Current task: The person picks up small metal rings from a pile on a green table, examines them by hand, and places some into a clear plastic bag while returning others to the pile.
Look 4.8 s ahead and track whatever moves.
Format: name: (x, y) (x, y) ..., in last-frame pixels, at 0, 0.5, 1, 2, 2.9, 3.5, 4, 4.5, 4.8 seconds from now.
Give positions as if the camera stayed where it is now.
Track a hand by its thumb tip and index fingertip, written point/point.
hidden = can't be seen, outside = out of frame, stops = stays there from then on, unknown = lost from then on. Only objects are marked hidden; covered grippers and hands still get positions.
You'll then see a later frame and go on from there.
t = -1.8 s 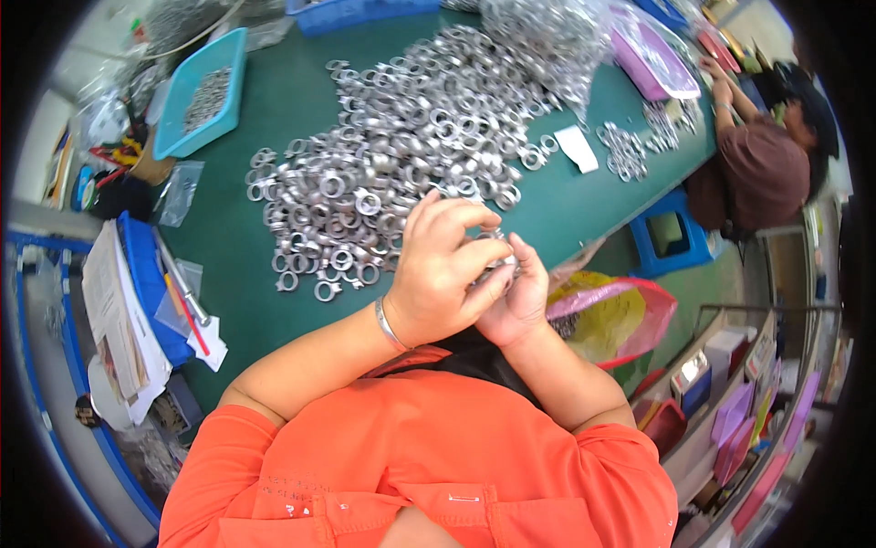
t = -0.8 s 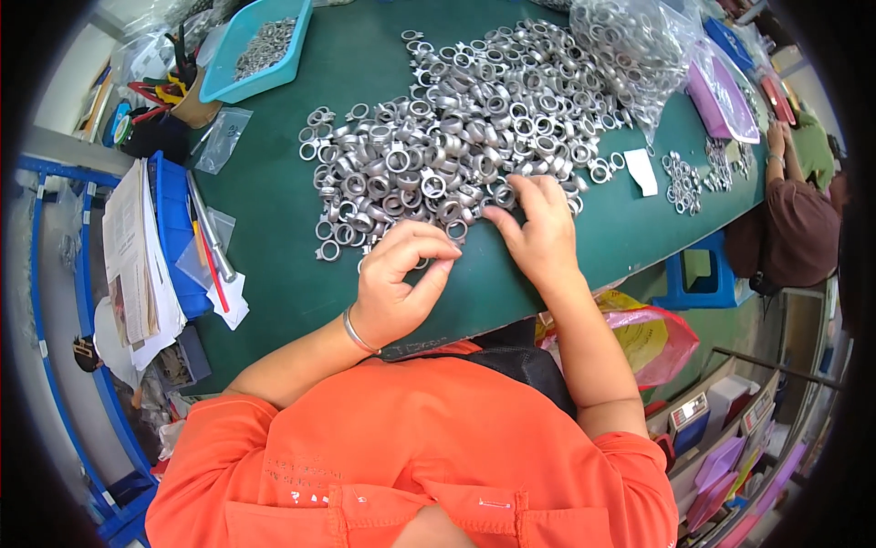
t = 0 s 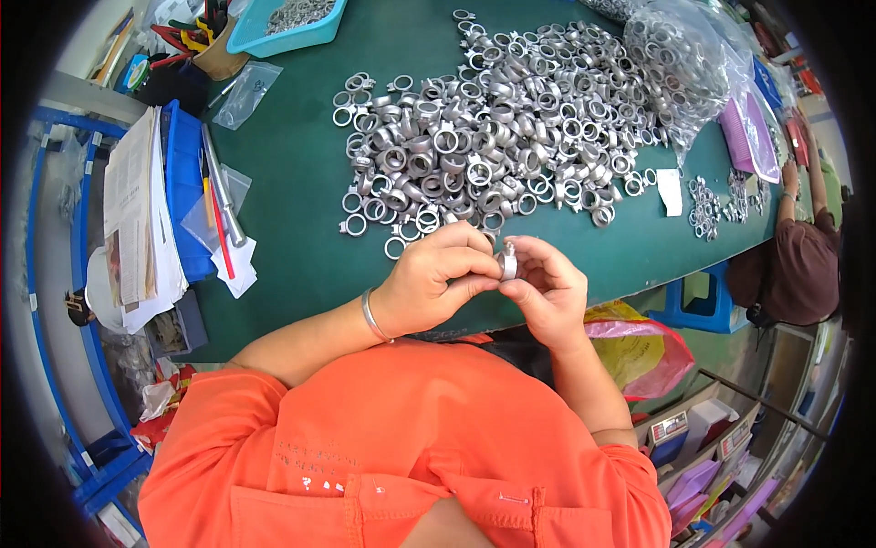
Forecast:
silver metal ring: (508, 263) (508, 270) (474, 279) (435, 275) hidden hidden hidden hidden hidden
silver metal ring: hidden hidden hidden hidden (494, 252) (494, 258) (741, 81) hidden hidden
left hand: (492, 282)/(497, 274) (492, 278)/(492, 261) (469, 240)/(495, 259) (443, 228)/(466, 249) (481, 257)/(486, 241) (483, 262)/(488, 246) (472, 259)/(469, 255) (468, 261)/(465, 257) (477, 266)/(477, 261)
right hand: (499, 286)/(507, 244) (503, 280)/(515, 255) (483, 304)/(491, 293) (499, 240)/(499, 222) (498, 267)/(497, 254) (498, 265)/(495, 252) (741, 91)/(741, 77) (601, 192)/(596, 177) (553, 225)/(561, 217)

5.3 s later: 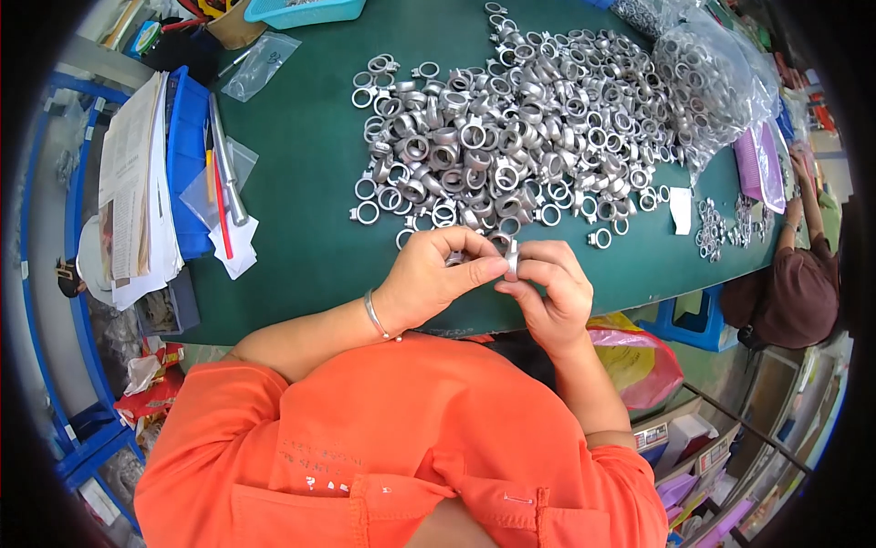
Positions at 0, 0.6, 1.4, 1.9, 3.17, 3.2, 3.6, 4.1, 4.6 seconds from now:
silver metal ring: (512, 260) (514, 266) (462, 295) hidden hidden hidden hidden hidden hidden
silver metal ring: (601, 238) (601, 238) (601, 237) (522, 274) (518, 277) (519, 277) (518, 271) (777, 72) hidden
left hand: (496, 263)/(497, 262) (496, 275)/(496, 266) (495, 268)/(497, 280) (513, 284)/(511, 280) (506, 293)/(509, 284) (505, 293)/(509, 284) (503, 285)/(507, 278) (490, 261)/(491, 256) (495, 266)/(497, 262)
right hand: (497, 284)/(516, 269) (525, 273)/(523, 247) (601, 254)/(605, 238) (526, 285)/(522, 284) (518, 297)/(527, 261) (518, 298)/(527, 261) (512, 289)/(519, 256) (777, 75)/(786, 71) (571, 204)/(585, 202)

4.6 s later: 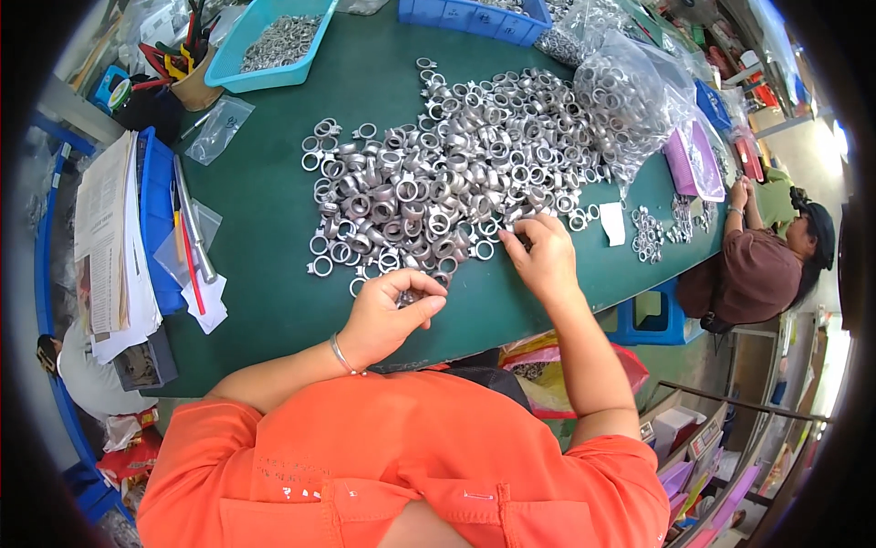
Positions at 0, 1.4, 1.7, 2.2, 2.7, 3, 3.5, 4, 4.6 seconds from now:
silver metal ring: (512, 230) (459, 300) (457, 300) (425, 328) hidden hidden hidden hidden hidden
silver metal ring: hidden (507, 242) (507, 242) (521, 236) (463, 298) (461, 296) (470, 299) (411, 333) hidden
silver metal ring: hidden hidden hidden hidden hidden hidden hidden (489, 255) (463, 304)
left hand: (440, 300)/(441, 296) (452, 317)/(447, 305) (447, 308)/(445, 298) (440, 296)/(442, 309) (454, 308)/(456, 309) (452, 312)/(453, 306) (438, 296)/(450, 299) (444, 307)/(441, 312) (453, 320)/(451, 314)
right hand: (506, 236)/(518, 232) (457, 317)/(473, 280) (455, 316)/(468, 288) (518, 249)/(526, 235) (469, 305)/(486, 294) (482, 302)/(481, 297) (476, 310)/(471, 306) (485, 270)/(494, 265) (457, 327)/(466, 307)

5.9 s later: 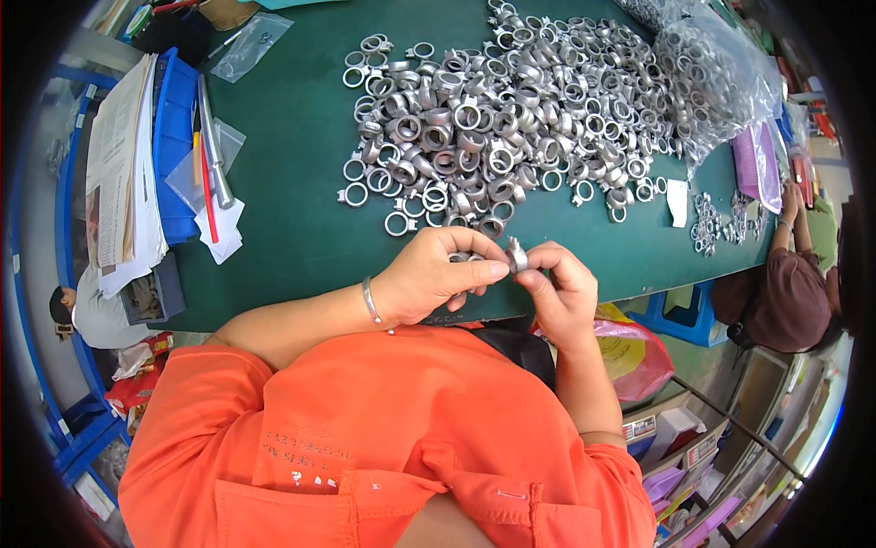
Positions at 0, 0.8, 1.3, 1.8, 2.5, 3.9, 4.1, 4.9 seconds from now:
silver metal ring: (517, 256) (519, 275) (521, 267) (517, 261) (512, 264) (775, 75) hidden hidden
handful of metal rings: (460, 258) (464, 261) (467, 268) (466, 266) (458, 262) (444, 247) (428, 219) (599, 365)
left hand: (500, 265)/(500, 266) (498, 271)/(495, 260) (503, 281)/(498, 280) (495, 277)/(494, 275) (487, 270)/(488, 259) (476, 257)/(472, 251) (465, 216)/(458, 216) (508, 220)/(514, 212)
right hand: (516, 272)/(525, 268) (516, 274)/(524, 253) (522, 265)/(535, 243) (535, 261)/(525, 241) (520, 272)/(523, 257) (786, 86)/(785, 77) (727, 93)/(722, 85) (619, 361)/(608, 357)

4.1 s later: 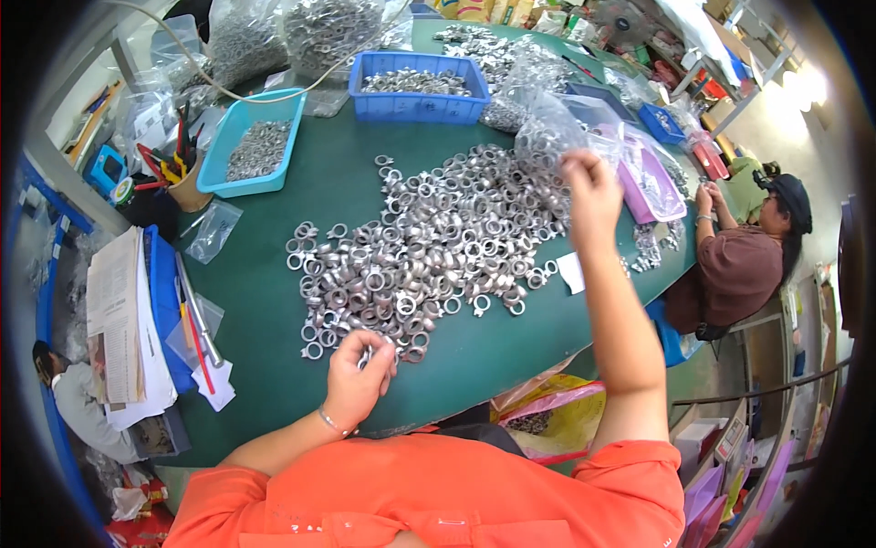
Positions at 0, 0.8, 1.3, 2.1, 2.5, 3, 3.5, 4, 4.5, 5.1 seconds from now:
handful of metal rings: (367, 358) (577, 430) hidden hidden hidden hidden hidden hidden hidden hidden
silver metal ring: hidden hidden (414, 349) (430, 365) (438, 360) (394, 372) hidden hidden hidden hidden
silver metal ring: hidden hidden hidden hidden hidden (436, 329) (433, 363) (396, 370) hidden hidden
silver metal ring: hidden hidden hidden hidden hidden hidden hidden (440, 305) (432, 360) (403, 399)
left hand: (393, 350)/(388, 351) (420, 344)/(421, 338) (398, 342)/(397, 333) (418, 378)/(419, 374) (404, 360)/(415, 362) (417, 371)/(420, 369) (421, 373)/(423, 367) (417, 367)/(419, 370) (423, 374)/(422, 370) (416, 373)/(416, 377)
right hand: (568, 167)/(563, 162) (595, 418)/(584, 420) (425, 357)/(431, 343) (442, 353)/(434, 342) (435, 373)/(437, 364) (437, 345)/(443, 340) (441, 359)/(438, 347) (443, 315)/(451, 309) (442, 355)/(435, 349) (431, 325)/(430, 309)

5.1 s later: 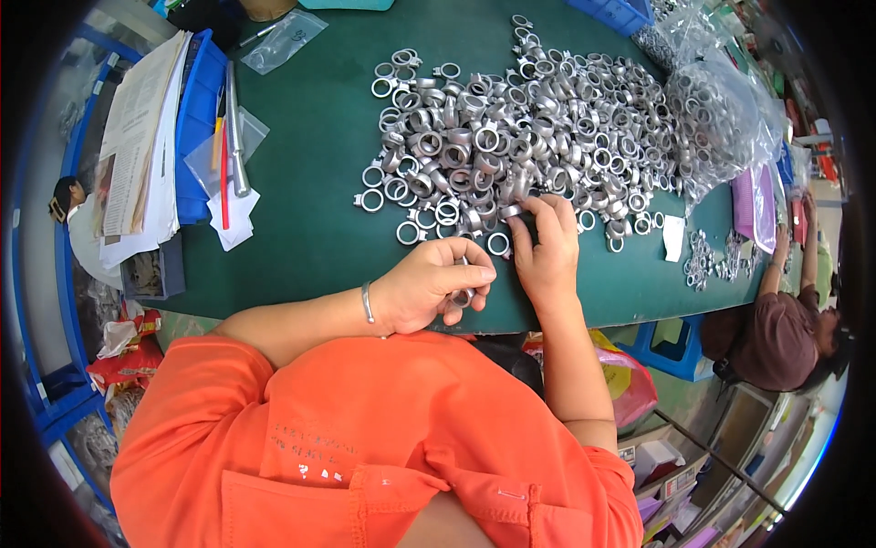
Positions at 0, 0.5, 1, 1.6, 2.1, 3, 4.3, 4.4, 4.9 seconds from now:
silver metal ring: (512, 211) (507, 257) (511, 260) (466, 279) hidden hidden hidden hidden hidden
silver metal ring: hidden (536, 215) (536, 215) (536, 215) (522, 250) (525, 263) hidden hidden hidden
silver metal ring: hidden hidden hidden hidden hidden hidden (511, 271) (521, 260) (493, 291)
left hand: (490, 270)/(486, 274) (500, 277)/(498, 267) (495, 273)/(498, 261) (481, 256)/(485, 266) (498, 269)/(496, 258) (493, 262)/(498, 257) (498, 279)/(497, 267) (486, 274)/(484, 258) (489, 275)/(499, 272)
right hand: (519, 219)/(527, 200) (520, 257)/(521, 240) (504, 276)/(521, 245) (536, 233)/(545, 227) (524, 249)/(526, 248) (520, 285)/(545, 256) (519, 266)/(515, 253) (528, 272)/(536, 254) (555, 218)/(564, 208)

